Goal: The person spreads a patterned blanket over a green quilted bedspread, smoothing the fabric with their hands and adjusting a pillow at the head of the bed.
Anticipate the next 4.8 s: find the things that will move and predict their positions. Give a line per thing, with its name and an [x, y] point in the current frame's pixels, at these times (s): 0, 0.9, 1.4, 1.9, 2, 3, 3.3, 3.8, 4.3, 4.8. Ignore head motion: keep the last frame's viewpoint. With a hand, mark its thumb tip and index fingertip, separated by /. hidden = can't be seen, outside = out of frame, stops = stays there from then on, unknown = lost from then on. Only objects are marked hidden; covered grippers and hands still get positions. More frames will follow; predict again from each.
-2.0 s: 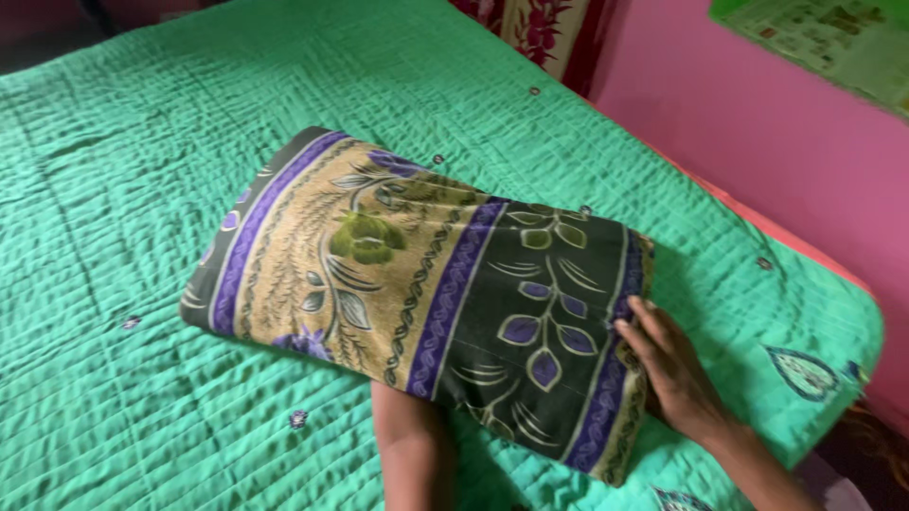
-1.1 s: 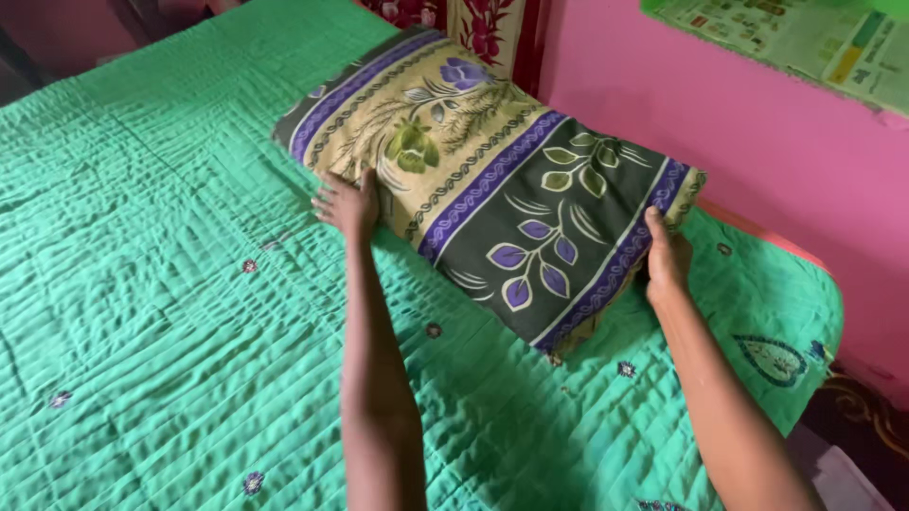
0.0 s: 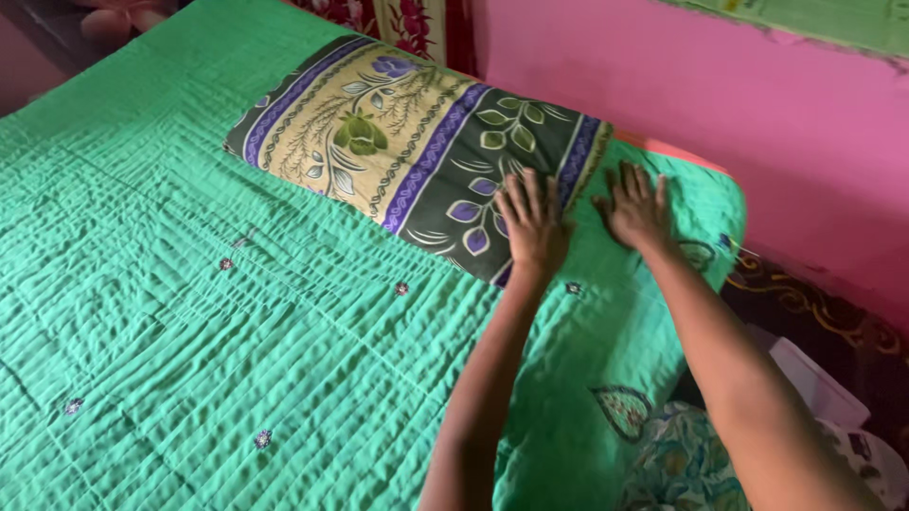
left hand: [576, 223]/[548, 184] [575, 465]/[552, 383] outside/[486, 480] outside/[272, 462] outside/[301, 472] outside outside outside outside outside
right hand: [601, 197]/[621, 168] [571, 307]/[595, 276] [528, 286]/[552, 240] [318, 471]/[274, 431] [334, 481]/[287, 444] outside outside outside outside outside

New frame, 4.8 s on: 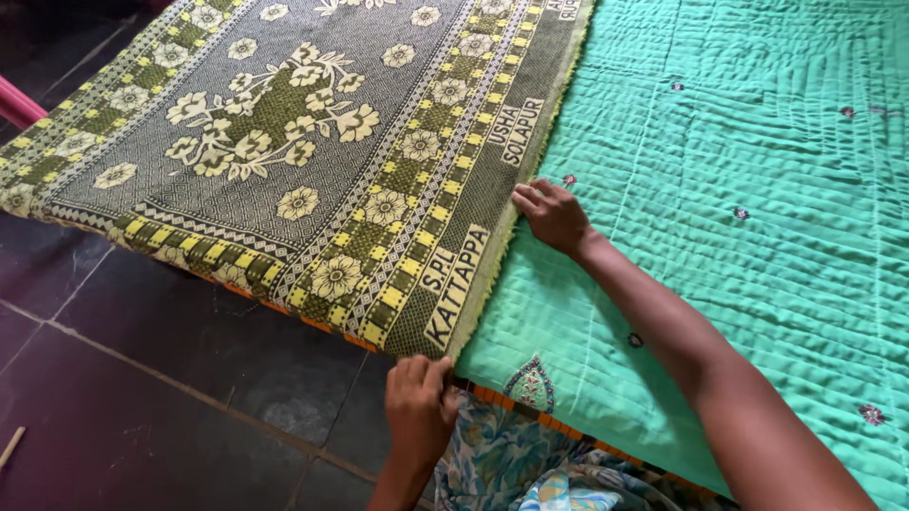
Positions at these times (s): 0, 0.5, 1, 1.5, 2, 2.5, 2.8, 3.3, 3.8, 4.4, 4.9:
olive and yellow patterned blanket: [298, 114] [300, 120] [309, 110] [296, 126] [298, 117] [328, 154] [329, 184] [338, 186] [342, 179] [355, 188] [360, 192]
left hand: [444, 375]/[444, 360] [463, 254]/[444, 232] [511, 257]/[496, 225] [490, 326]/[492, 278] [486, 340]/[465, 290] [450, 374]/[435, 331] [448, 400]/[442, 374] [459, 390]/[446, 399] [461, 374]/[446, 371] [465, 361]/[455, 363] [461, 368]/[456, 374]
right hand: [525, 208]/[515, 198] [496, 261]/[465, 250] [465, 351]/[456, 343] [469, 350]/[450, 339] [500, 277]/[474, 259] [486, 274]/[473, 273] [491, 277]/[493, 275] [504, 290]/[487, 285] [485, 323]/[478, 320] [496, 321]/[488, 327] [481, 316]/[480, 313]

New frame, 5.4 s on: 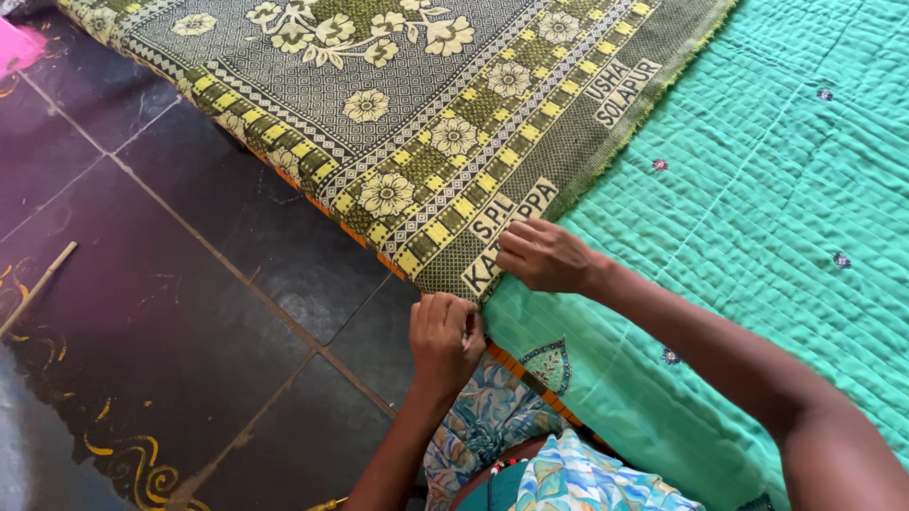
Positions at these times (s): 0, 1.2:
olive and yellow patterned blanket: [398, 82] [375, 31]
left hand: [472, 314]/[471, 313] [519, 209]/[513, 204]
right hand: [501, 257]/[512, 260] [555, 184]/[543, 173]

